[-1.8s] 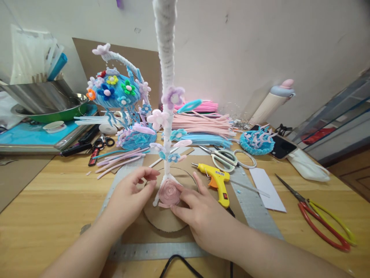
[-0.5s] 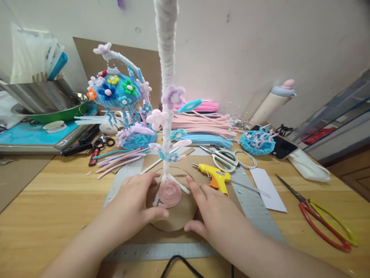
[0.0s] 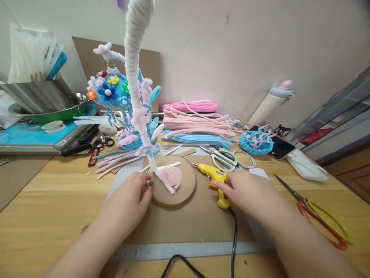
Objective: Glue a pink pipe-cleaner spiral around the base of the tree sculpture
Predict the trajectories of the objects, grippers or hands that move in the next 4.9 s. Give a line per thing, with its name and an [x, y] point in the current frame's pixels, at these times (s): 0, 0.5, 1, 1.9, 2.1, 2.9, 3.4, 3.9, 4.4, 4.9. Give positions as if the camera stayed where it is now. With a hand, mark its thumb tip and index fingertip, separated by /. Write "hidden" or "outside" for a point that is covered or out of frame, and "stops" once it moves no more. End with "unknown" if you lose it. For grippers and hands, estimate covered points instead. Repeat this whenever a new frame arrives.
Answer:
white pipe-cleaner tree sculpture on round cardboard base: [146, 141] [137, 140] [137, 138] [142, 143] [140, 142] [135, 141] [135, 140] [137, 141] [146, 143] [147, 145]
yellow hot glue gun: [216, 178] [220, 173] [209, 155] [198, 169] [209, 165] [223, 182] [224, 179] [216, 188] [207, 203] [201, 202]
left hand: [149, 186]/[151, 180] [169, 196]/[174, 182] [156, 182]/[153, 186] [156, 183]/[158, 171] [146, 181]/[145, 167] [170, 196]/[179, 179] [174, 193]/[182, 181] [171, 194]/[180, 189] [171, 197]/[179, 196] [171, 198]/[179, 196]
right hand: [212, 183]/[226, 192] [217, 182]/[224, 187] [201, 163]/[195, 163] [191, 181]/[189, 177] [199, 175]/[197, 172] [217, 190]/[212, 190] [215, 186]/[212, 190] [210, 194]/[208, 197] [202, 207]/[210, 215] [200, 207]/[205, 212]

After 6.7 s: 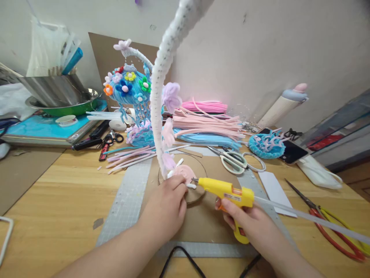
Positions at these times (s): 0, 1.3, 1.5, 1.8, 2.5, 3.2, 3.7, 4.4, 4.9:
white pipe-cleaner tree sculpture on round cardboard base: [158, 141] [148, 140] [160, 141] [162, 141] [165, 143] stops
yellow hot glue gun: [230, 195] [232, 180] stops
left hand: [181, 196]/[189, 195] [164, 174]/[163, 168] [169, 175]/[171, 168] [155, 184]/[165, 173] [154, 190]/[163, 180] [154, 192]/[163, 185] [155, 191]/[162, 185] [154, 192]/[161, 187] [154, 191]/[161, 188]
right hand: [222, 195]/[217, 202] [219, 227]/[200, 198] [223, 247]/[199, 226] [203, 229]/[190, 229] [196, 224]/[181, 215] [190, 232]/[178, 214] stops

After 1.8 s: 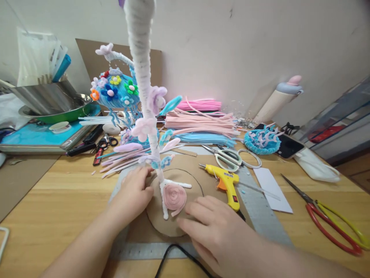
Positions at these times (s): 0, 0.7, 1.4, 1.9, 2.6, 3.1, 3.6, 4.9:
left hand: [148, 187]/[158, 175] [147, 193]/[157, 182] [147, 194]/[156, 187] [147, 194]/[156, 187] [147, 195]/[155, 190] [146, 194]/[155, 190] [145, 188]/[153, 188] [154, 198]/[168, 199]
right hand: [192, 231]/[180, 231] [187, 225]/[172, 217] [181, 234]/[169, 216] [181, 232]/[169, 214] [179, 233]/[166, 216] [179, 232]/[167, 216] [178, 233]/[167, 217] [180, 232]/[166, 214]

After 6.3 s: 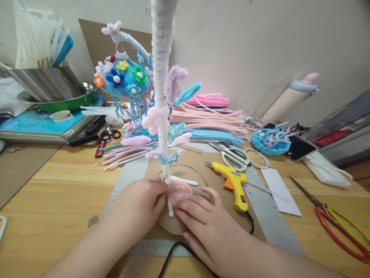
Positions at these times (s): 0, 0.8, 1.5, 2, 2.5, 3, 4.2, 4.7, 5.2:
left hand: [161, 193]/[173, 199] [168, 209]/[184, 216] [167, 206]/[179, 213] [172, 206]/[183, 210] [171, 207]/[181, 212] [167, 204]/[180, 210] [156, 199]/[165, 205] [156, 198]/[167, 202] [163, 205]/[175, 209]
right hand: [185, 230]/[170, 212] [187, 230]/[173, 215] [226, 173]/[242, 186] [213, 181]/[203, 179] outside [204, 224]/[190, 208] [182, 235]/[172, 213] stops

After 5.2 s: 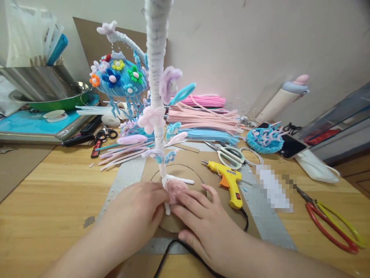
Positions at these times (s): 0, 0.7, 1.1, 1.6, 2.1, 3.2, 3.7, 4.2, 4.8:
left hand: [160, 203]/[172, 207] [170, 196]/[181, 194] [151, 178]/[145, 192] [155, 195]/[171, 194] [161, 200]/[180, 195] [158, 230]/[173, 206] [176, 235]/[174, 206] [179, 237]/[177, 208] [176, 241]/[177, 207]
right hand: [177, 234]/[169, 210] [179, 231]/[168, 210] [180, 232]/[169, 212] [180, 231]/[169, 210] [180, 230]/[168, 208] [180, 233]/[171, 211] [199, 211]/[194, 209] [203, 204]/[196, 194] [199, 207]/[193, 175]

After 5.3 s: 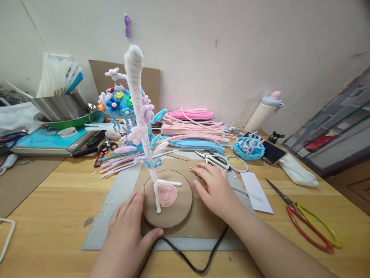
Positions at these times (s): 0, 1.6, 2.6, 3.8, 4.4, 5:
single pale pink pipe cleaner: hidden hidden hidden [173, 240] [170, 254] [174, 246]
left hand: [154, 222]/[145, 189] [145, 213]/[148, 192] [146, 215]/[150, 195] [159, 233]/[169, 232] [158, 257]/[159, 263] [162, 246]/[166, 248]

